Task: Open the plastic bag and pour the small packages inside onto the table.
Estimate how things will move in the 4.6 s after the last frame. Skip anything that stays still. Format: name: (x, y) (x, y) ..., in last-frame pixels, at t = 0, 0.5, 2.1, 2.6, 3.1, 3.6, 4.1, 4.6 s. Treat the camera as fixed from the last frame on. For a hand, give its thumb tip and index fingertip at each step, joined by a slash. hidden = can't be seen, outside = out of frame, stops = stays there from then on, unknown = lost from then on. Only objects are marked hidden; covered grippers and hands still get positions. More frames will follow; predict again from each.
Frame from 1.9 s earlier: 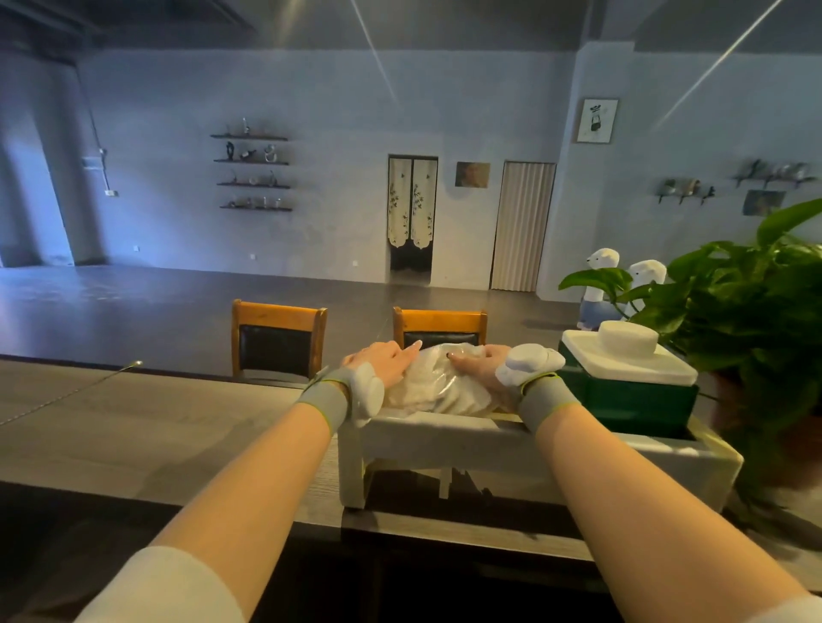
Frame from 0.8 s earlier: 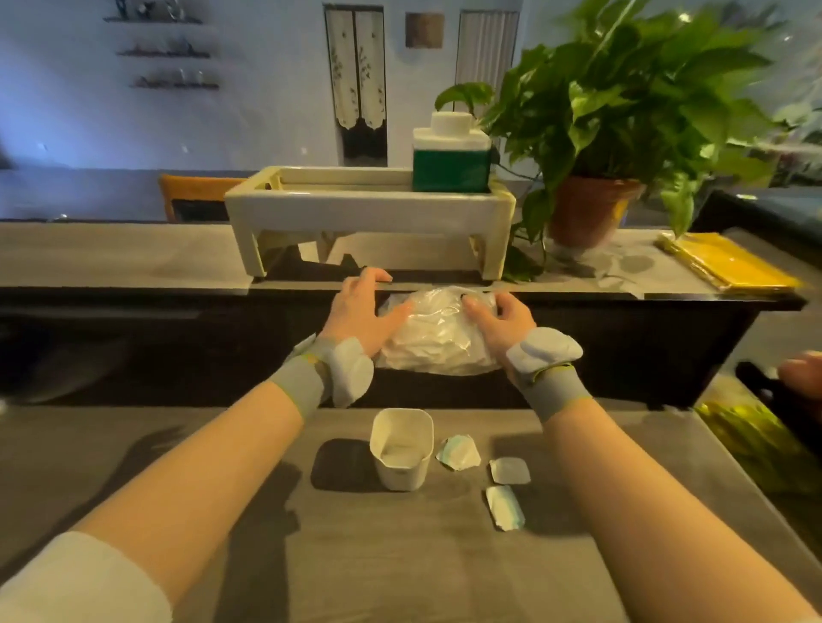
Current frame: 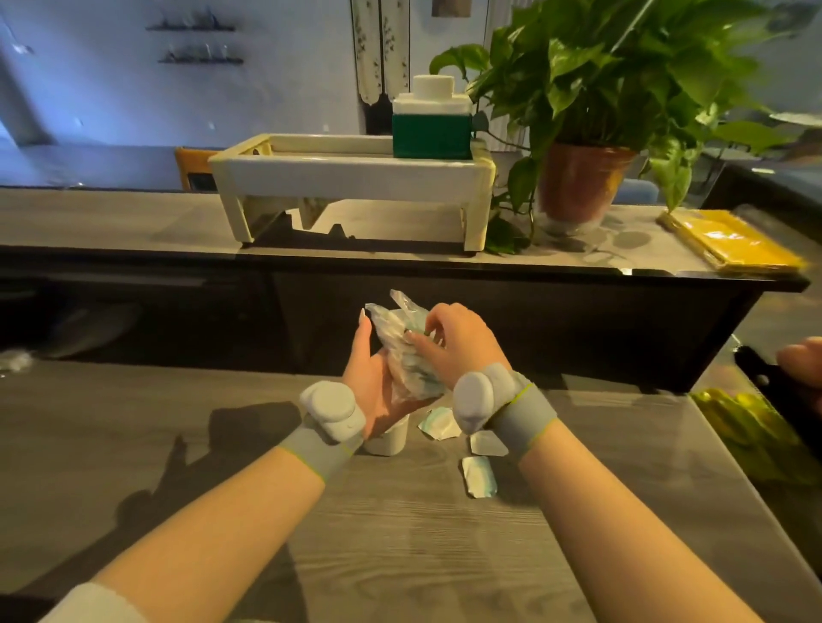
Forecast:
clear plastic zip bag: (408, 347) (430, 370) (434, 424) (445, 341) (457, 349) (481, 392) (473, 374) (461, 375)
left hand: (369, 311)/(431, 329) (389, 333)/(434, 361) (386, 379)/(393, 415) (393, 368)/(417, 384) (389, 339)/(398, 354) (460, 324)/(454, 339) (451, 314)/(442, 326) (442, 316)/(430, 328)
right hand: (407, 330)/(424, 333) (458, 324)/(454, 337) (477, 381)/(475, 405) (493, 290)/(472, 290) (526, 341)/(516, 339) (488, 332)/(477, 349) (490, 315)/(478, 319) (503, 309)/(485, 312)

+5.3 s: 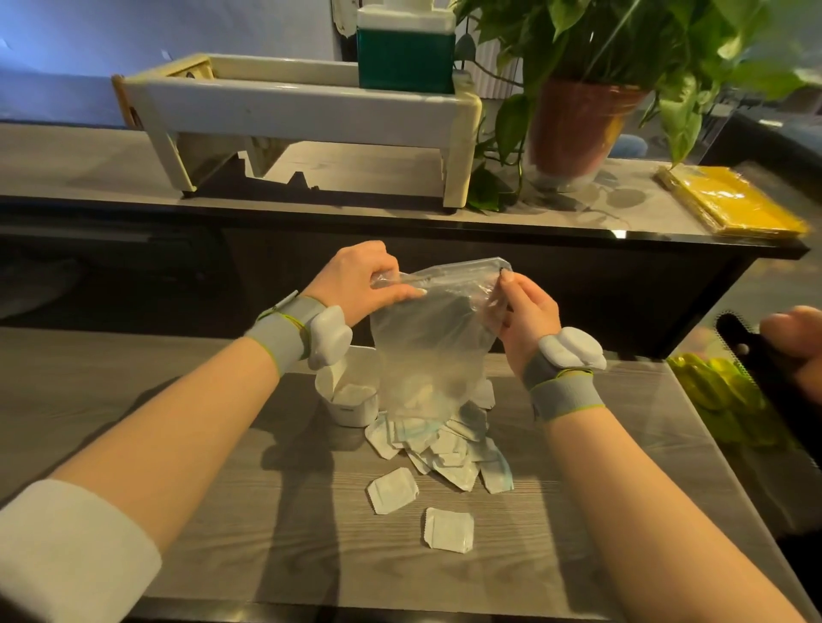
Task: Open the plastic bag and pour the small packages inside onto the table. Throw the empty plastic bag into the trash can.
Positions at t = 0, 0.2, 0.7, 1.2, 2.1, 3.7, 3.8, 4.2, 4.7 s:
clear plastic zip bag: (434, 337) (433, 333) (396, 372) (403, 366) (267, 401) outside outside stops
left hand: (418, 290)/(393, 291) (393, 263)/(385, 270) (336, 287)/(333, 303) (354, 343)/(364, 315) (194, 374)/(184, 388) outside outside outside outside
right hand: (499, 272)/(482, 278) (504, 272)/(487, 276) (436, 332)/(459, 284) (417, 362)/(440, 322) (294, 366)/(302, 370) unknown

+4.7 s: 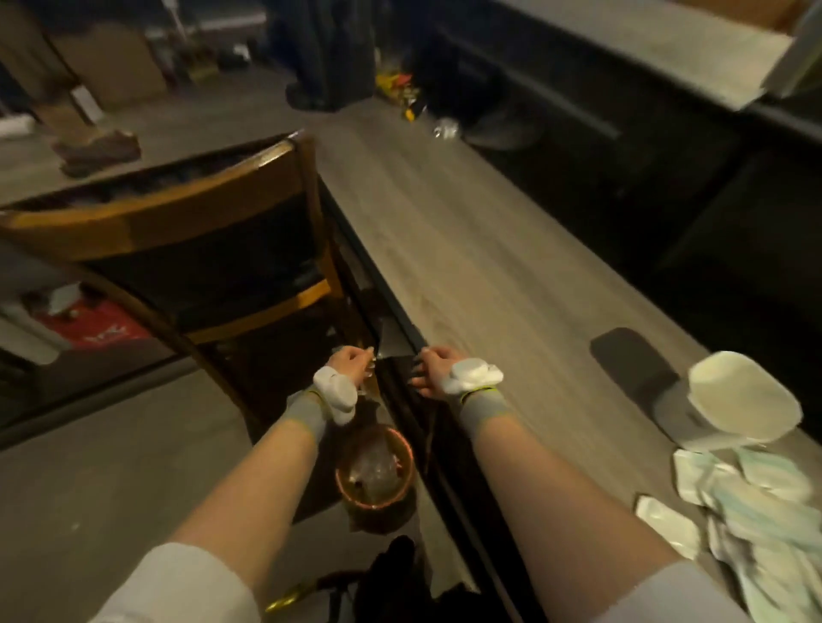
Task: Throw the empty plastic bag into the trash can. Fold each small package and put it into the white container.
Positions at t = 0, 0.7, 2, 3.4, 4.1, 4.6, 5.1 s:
white plastic container: (730, 403) (730, 403) outside (637, 321) (630, 317) stops
small white packet: hidden hidden hidden hidden hidden (714, 433) (709, 451)
white and teal packet stack: hidden hidden hidden hidden hidden outside (816, 527)
left hand: (371, 348)/(377, 359) (676, 283)/(681, 299) (758, 434)/outside (644, 265)/(620, 277) (698, 448)/(716, 413) (714, 438)/(707, 424) (725, 464)/(691, 428)
right hand: (424, 353)/(418, 359) (785, 349)/(762, 347) outside/(784, 450) (765, 364)/(709, 362) (774, 509)/(774, 494) outside (821, 525)/outside

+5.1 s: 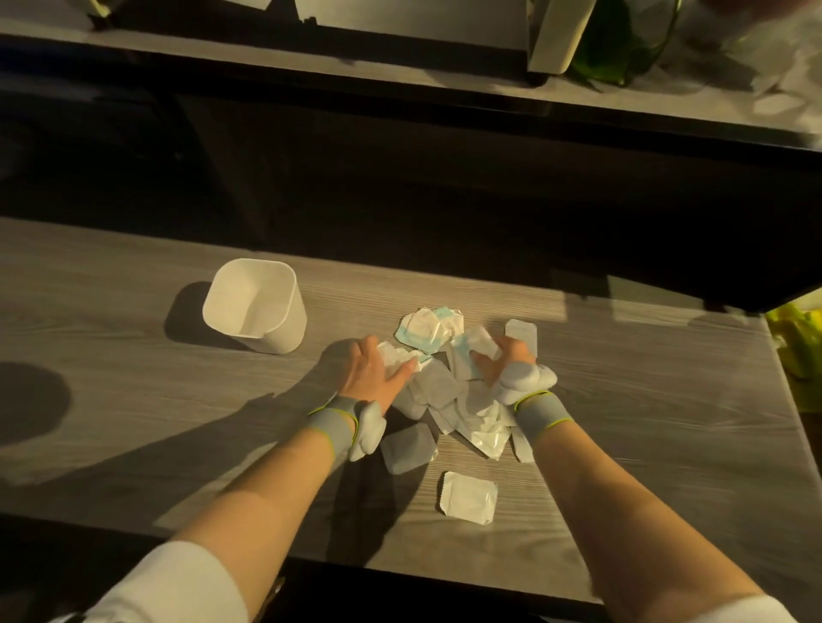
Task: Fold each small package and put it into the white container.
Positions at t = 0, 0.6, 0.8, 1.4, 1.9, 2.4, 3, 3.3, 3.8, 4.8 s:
white and teal packet stack: (475, 349) (465, 353) (441, 339) (356, 361) (335, 362) (352, 367) (335, 380) (346, 389) (312, 376) (252, 298)
small white packet: hidden hidden hidden hidden hidden (432, 384) (422, 374) (347, 381) hidden hidden
left hand: (407, 361)/(377, 347) (406, 361)/(388, 347) (398, 348)/(383, 336) (365, 345)/(379, 338) (352, 347)/(358, 343) (371, 328)/(392, 355) (360, 347)/(365, 362) (344, 334)/(388, 365) (327, 340)/(357, 344) (273, 344)/(266, 286)
right hand: (474, 350)/(488, 339) (466, 353)/(473, 361) (436, 346)/(449, 342) (430, 341)/(429, 328) (423, 334)/(436, 323) (363, 358)/(363, 343) (437, 367)/(444, 364) (361, 369)/(366, 373) (337, 374)/(340, 376) (254, 293)/(277, 283)

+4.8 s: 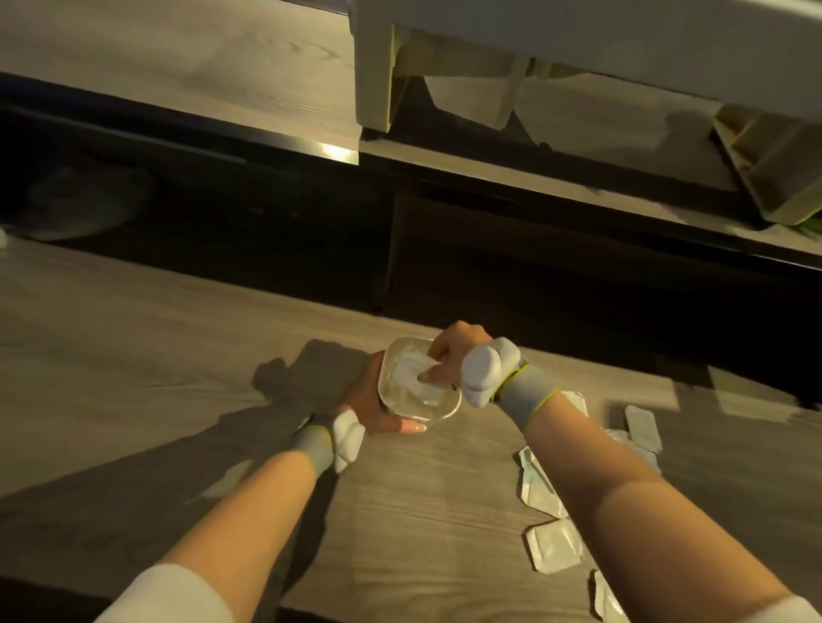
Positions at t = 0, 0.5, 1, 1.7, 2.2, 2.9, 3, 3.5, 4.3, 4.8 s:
white plastic container: (419, 380) (427, 365) (424, 366) (428, 373) stops
white and teal packet stack: hidden hidden hidden (558, 470) (557, 468) (593, 496) (575, 496) (576, 477) (531, 465) (523, 477)
small white and teal packet: (560, 414) (560, 414) (560, 414) (560, 414) (560, 414) (560, 414) (560, 414) (560, 414) (550, 425) (514, 479)
left hand: (430, 425)/(404, 358) (428, 405)/(426, 352) (423, 409)/(426, 346) (424, 426)/(390, 365) (462, 482)/(451, 467) (524, 476)/(531, 462) (527, 468)/(529, 454) (571, 451)/(583, 443) (540, 435)/(544, 442) (530, 435)/(544, 447)
right hand: (418, 372)/(428, 360) (424, 374)/(424, 356) (426, 365)/(409, 351) (515, 348)/(506, 340) (560, 483)/(566, 461) (578, 490)/(578, 480) (564, 493)/(566, 482) (562, 486)/(566, 459) (559, 408)/(553, 409) (529, 443)/(515, 407)

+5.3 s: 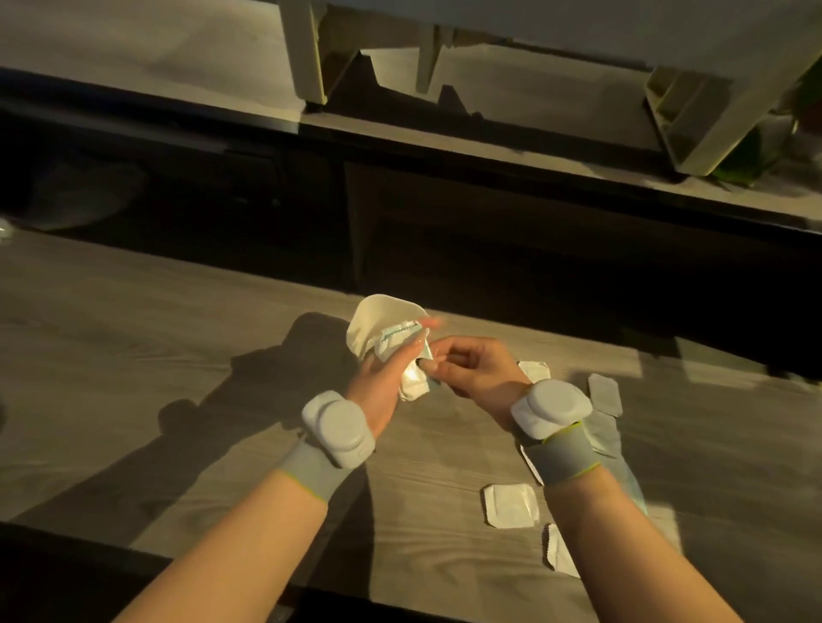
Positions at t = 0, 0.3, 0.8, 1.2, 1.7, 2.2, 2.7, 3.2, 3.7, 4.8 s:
white plastic container: (383, 321) (383, 321) (380, 337) stops
white and teal packet stack: (406, 357) (394, 311) (379, 348) (373, 350) (382, 353) (391, 356) stops
small white square packet: (510, 505) (510, 505) (510, 505) (510, 505) (510, 505) (510, 505) (527, 459) (545, 457) (543, 433) (518, 425)
small white packet: (534, 372) (534, 372) (534, 372) (534, 372) (534, 372) (539, 363) (588, 455) (566, 453) (554, 458) hidden
small white and teal packet: (605, 394) (605, 394) (605, 394) (605, 394) (605, 394) (605, 394) (605, 394) (604, 390) (629, 406) (532, 447)
small white and teal packet: hidden hidden hidden hidden hidden hidden hidden hidden (620, 435) (608, 413)
left hand: (425, 329)/(439, 316) (368, 363)/(358, 288) (388, 370)/(379, 285) (385, 374)/(375, 288) (444, 365)/(437, 321) (521, 514)/(490, 464) (533, 457)/(527, 439) (559, 430)/(578, 433) (574, 425)/(578, 433) (555, 423)/(569, 432)
right hand: (422, 364)/(415, 361) (404, 313)/(409, 306) (391, 331)/(389, 323) (387, 328)/(381, 320) (534, 354)/(536, 351) (544, 363)/(546, 366) (589, 452)/(607, 463) (595, 438)/(595, 398) (635, 410)/(632, 403) (613, 408)/(616, 414)

